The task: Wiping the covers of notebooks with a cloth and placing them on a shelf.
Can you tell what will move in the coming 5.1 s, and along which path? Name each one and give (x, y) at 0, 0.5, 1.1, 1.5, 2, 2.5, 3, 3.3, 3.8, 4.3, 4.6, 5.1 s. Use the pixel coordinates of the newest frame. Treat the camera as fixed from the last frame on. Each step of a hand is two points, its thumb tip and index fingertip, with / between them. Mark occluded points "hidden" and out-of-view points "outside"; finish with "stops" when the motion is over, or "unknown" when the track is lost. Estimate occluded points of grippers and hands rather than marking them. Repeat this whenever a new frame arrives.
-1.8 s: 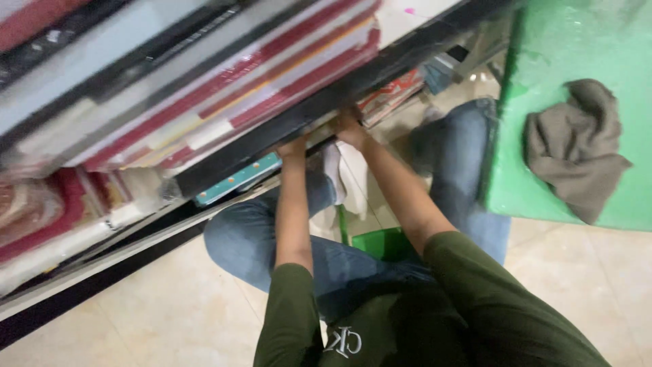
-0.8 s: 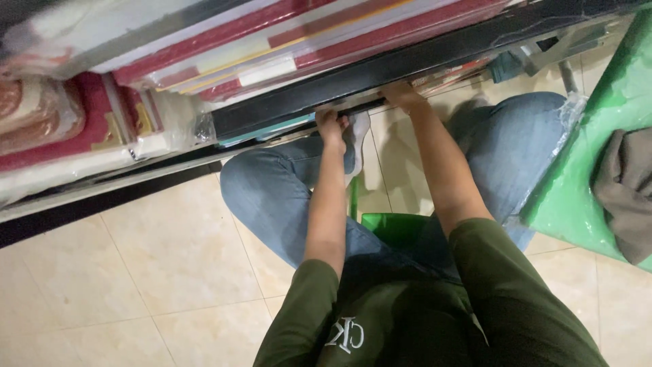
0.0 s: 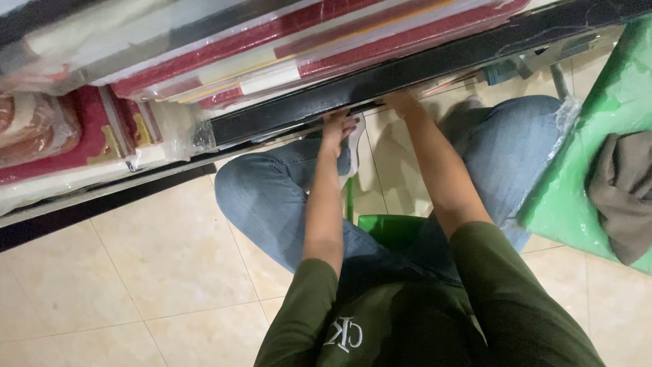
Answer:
notebook stack with orange plant-photo cover: (357, 107) (353, 107) (348, 103) (348, 96) (354, 88) (349, 85) (331, 64) stops
left hand: (342, 111)/(346, 108) (334, 116)/(332, 110) (334, 120)/(324, 107) (344, 124)/(325, 98) (352, 98)/(349, 92) (335, 97)/(340, 98) (332, 103)/(339, 108) (377, 110)/(384, 95) outside outside outside outside
right hand: (376, 101)/(367, 81) (379, 99)/(373, 82) (373, 107)/(368, 101) (375, 96)/(374, 84) (363, 98)/(356, 83) (365, 115)/(364, 83) (366, 130)/(360, 120) (410, 127)/(405, 107) outside outside outside outside

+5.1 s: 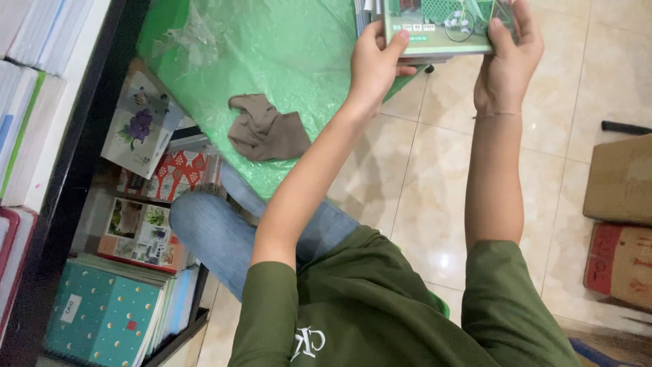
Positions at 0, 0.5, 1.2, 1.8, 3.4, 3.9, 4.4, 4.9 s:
gray-brown cloth: (267, 129) (267, 129) (267, 129) (335, 102) (279, 169) (275, 175) (271, 182) (225, 112)
notebook stack with green bicycle cover: (446, 15) (318, 82) (187, 163) (187, 172) (180, 158) (185, 162) (185, 160) (180, 179)
left hand: (402, 30)/(394, 19) (302, 135)/(296, 108) (212, 205)/(209, 201) (209, 199)/(215, 196) (205, 201)/(193, 186) (207, 197)/(200, 181) (199, 221)/(215, 191) (198, 213)/(196, 198)
right hand: (497, 24)/outside (392, 101)/(410, 64) (295, 144)/(283, 121) (311, 93)/(308, 98) (244, 213)/(214, 192) unknown

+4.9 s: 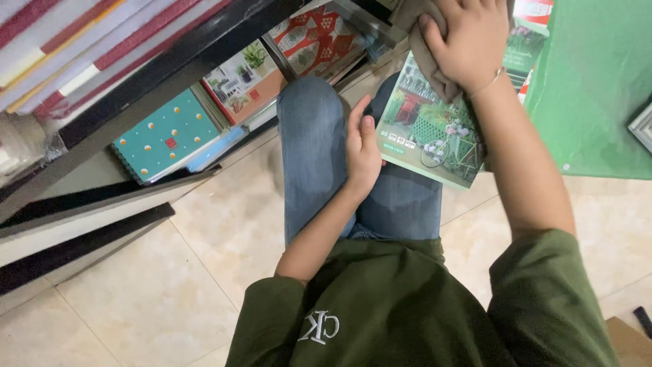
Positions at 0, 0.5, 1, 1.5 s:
gray-brown cloth: (443, 41) (404, 135) (427, 147) hidden
notebook stack with green bicycle cover: (456, 94) (469, 85) (472, 83) (467, 75)
left hand: (369, 116)/(371, 97) (337, 109)/(374, 78) (414, 85)/(406, 89) (414, 92)/(409, 91)
right hand: (421, 26)/(432, 6) (383, 139)/(386, 118) (417, 176)/(394, 151) unknown

